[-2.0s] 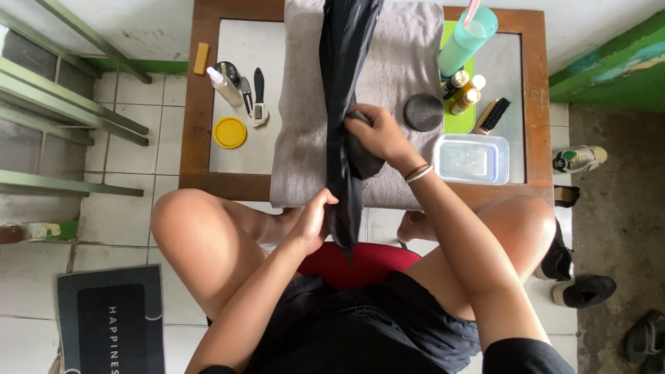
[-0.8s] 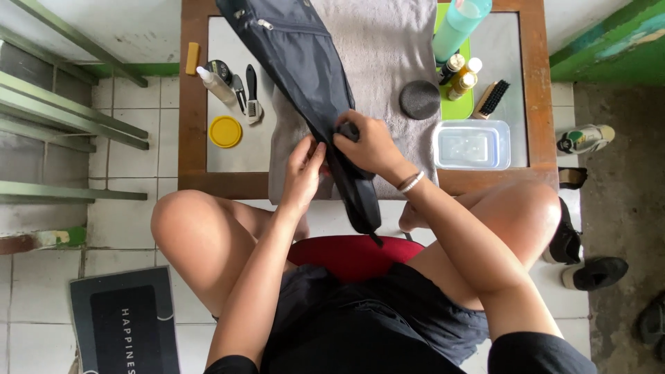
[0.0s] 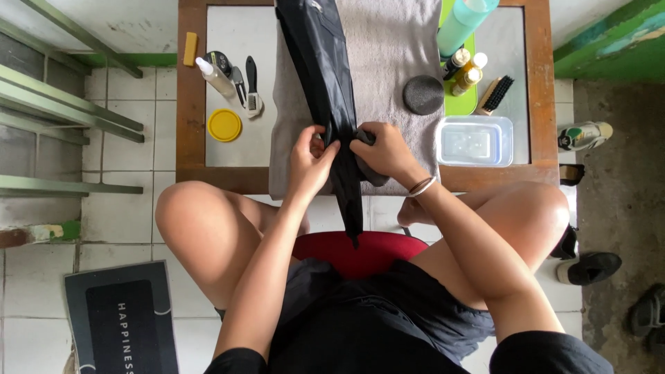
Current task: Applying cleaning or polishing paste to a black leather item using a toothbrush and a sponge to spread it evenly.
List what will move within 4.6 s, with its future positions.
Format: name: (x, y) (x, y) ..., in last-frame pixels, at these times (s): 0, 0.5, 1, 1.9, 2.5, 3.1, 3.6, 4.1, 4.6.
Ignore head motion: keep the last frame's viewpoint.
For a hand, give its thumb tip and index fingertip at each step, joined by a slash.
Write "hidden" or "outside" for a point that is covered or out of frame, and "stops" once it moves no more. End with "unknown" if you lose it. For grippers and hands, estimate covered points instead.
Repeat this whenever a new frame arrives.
black leather ukulele case: (325, 73) (331, 78) (331, 79) (336, 73) (332, 73) (327, 57) (336, 53) (350, 62) (360, 68)
dark gray cloth: (370, 164) (366, 165) (365, 193) (336, 198) (383, 99) (318, 169) (311, 166) (172, 168) (203, 169)
left hand: (337, 143)/(324, 132) (325, 122)/(327, 123) (319, 111)/(317, 107) (322, 122)/(326, 115) (325, 137)/(331, 132) (300, 129)/(274, 111) (235, 135)/(222, 132) (211, 151)/(199, 162) (222, 171)/(212, 174)
right hand: (357, 141)/(355, 138) (334, 201)/(327, 197) (335, 256)/(341, 249) (328, 152)/(334, 145) (393, 50)/(402, 68) (339, 114)/(351, 111) (363, 105)/(367, 85) (385, 104)/(386, 78) (382, 114)/(391, 104)

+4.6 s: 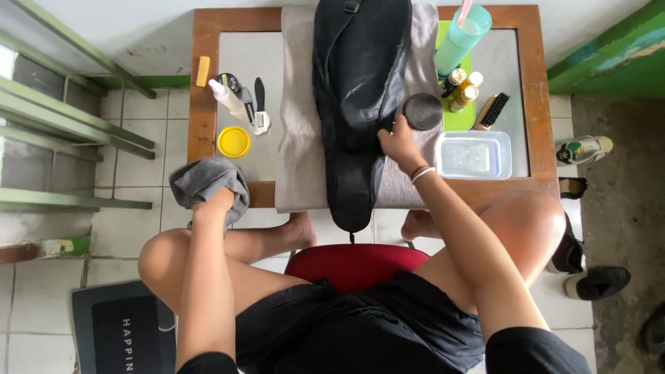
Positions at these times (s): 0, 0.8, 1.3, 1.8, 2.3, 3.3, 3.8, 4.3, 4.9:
dark gray cloth: (208, 185) (203, 166) (213, 164) stops
wooden brush with black bristles: (492, 111) (492, 111) (500, 104) (574, 85) (579, 106) (399, 167) (358, 168) (365, 216) (361, 190)
left hand: (226, 187)/(217, 190) (222, 177)/(215, 165) (315, 276)/(302, 266) (317, 248)/(299, 223) (345, 227)/(333, 211) (350, 139)/(363, 135) (336, 136)/(356, 130) stops
right hand: (380, 131)/(389, 121) (500, 97)/(520, 97) (495, 94)/(490, 119) (565, 86)/(562, 94) (551, 97)/(555, 105) (386, 170)/(385, 156) (358, 174)/(352, 162) (369, 218)/(357, 207) (362, 194)/(356, 185)

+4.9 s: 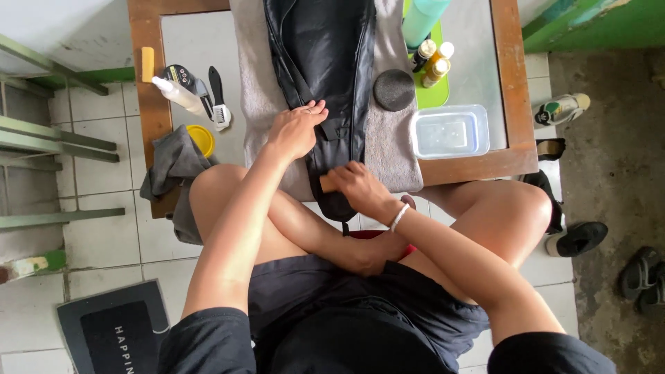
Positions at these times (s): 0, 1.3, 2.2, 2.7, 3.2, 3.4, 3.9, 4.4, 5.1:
wooden brush with black bristles: (336, 182) (333, 164) (333, 144) (335, 199) (329, 160) (334, 190) (346, 121) (327, 104) (300, 62)
left hand: (308, 125)/(327, 115) (309, 123)/(328, 116) (306, 122)/(328, 113) (307, 123)/(329, 115) (306, 123)/(327, 113) (309, 124)/(329, 115) (314, 108)/(311, 101) (318, 129)/(299, 82) (286, 97)/(283, 60)
right hand: (338, 185)/(331, 176) (335, 171)/(328, 159) (335, 153)/(327, 143) (340, 205)/(332, 196) (328, 167)/(324, 156) (340, 195)/(331, 188) (346, 133)/(344, 115) (329, 112)/(325, 103) (300, 72)/(296, 57)

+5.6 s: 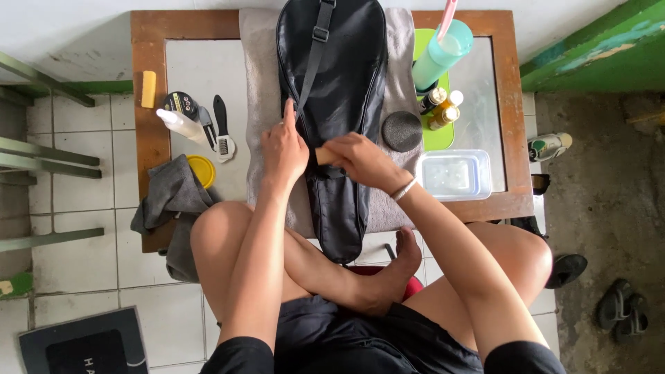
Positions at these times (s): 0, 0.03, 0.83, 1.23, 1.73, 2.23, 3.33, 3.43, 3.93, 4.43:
wooden brush with black bristles: (330, 155) (329, 149) (334, 156) (342, 85) (333, 147) (344, 76) (307, 76) (305, 77) (328, 151) (298, 79)
left hand: (295, 136)/(290, 98) (296, 136)/(290, 98) (302, 136)/(292, 101) (316, 148)/(293, 99) (312, 142)/(295, 112) (312, 144)/(297, 115) (298, 145)/(291, 107) (297, 144)/(289, 105) (296, 146)/(284, 101) (301, 146)/(283, 102)
right hand: (328, 163)/(323, 147) (326, 159)/(321, 142) (334, 165)/(330, 150) (340, 94)/(340, 89) (337, 154)/(332, 149) (344, 83)/(342, 73) (312, 83)/(309, 70) (311, 84)/(305, 68) (331, 156)/(323, 142) (303, 95)/(304, 74)

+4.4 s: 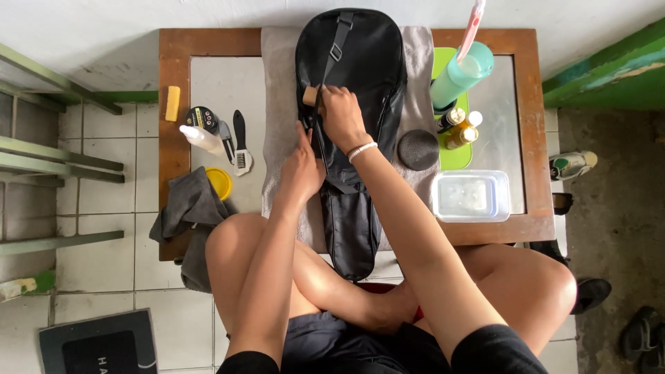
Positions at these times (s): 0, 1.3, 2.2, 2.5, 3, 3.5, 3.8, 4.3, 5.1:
wooden brush with black bristles: (316, 98) (355, 163) (361, 156) (366, 136) (362, 113) (359, 122) (353, 94) (348, 142) (332, 157)
left hand: (316, 164)/(301, 121) (323, 163)/(318, 138) (327, 167)/(319, 137) (326, 166)/(318, 137) (326, 167)/(318, 137) (328, 167)/(320, 137) (327, 166)/(318, 135) (330, 167)/(322, 137) (322, 176)/(311, 134)
right hand: (320, 113)/(322, 93) (347, 171)/(361, 159) (351, 166)/(368, 156) (355, 144)/(373, 139) (356, 119)/(369, 108) (348, 127)/(368, 120) (344, 101)/(360, 96) (336, 151)/(355, 143) (323, 166)/(338, 156)

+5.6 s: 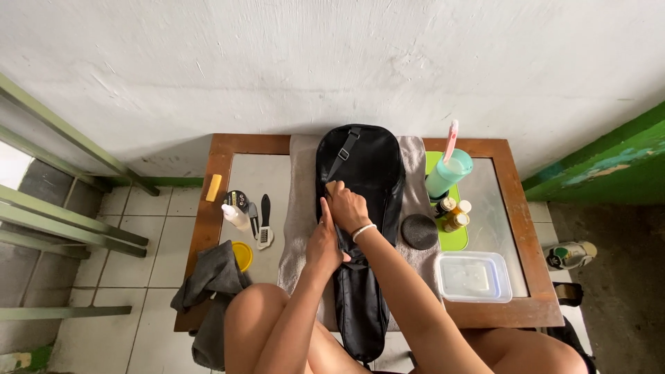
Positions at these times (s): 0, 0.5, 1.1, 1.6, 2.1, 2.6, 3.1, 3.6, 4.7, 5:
wooden brush with black bristles: (335, 190) (357, 235) (356, 191) (373, 226) (383, 190) (377, 221) (380, 186) (376, 237) (377, 197) (373, 201)
left hand: (349, 261)/(321, 200) (347, 269)/(322, 206) (349, 264)/(327, 211) (349, 264)/(331, 212) (348, 263)/(328, 213) (344, 251)/(328, 212) (345, 249)/(328, 212) (346, 252)/(330, 215) (327, 228)/(327, 210) (330, 229)/(329, 210)
right hand: (327, 198)/(338, 194) (349, 243)/(363, 239) (347, 197)/(361, 193) (363, 231)/(379, 229) (375, 194)/(390, 190) (368, 224)/(387, 216) (374, 189)/(390, 182) (366, 242)/(386, 235) (371, 201)/(385, 198) (364, 208)/(379, 204)

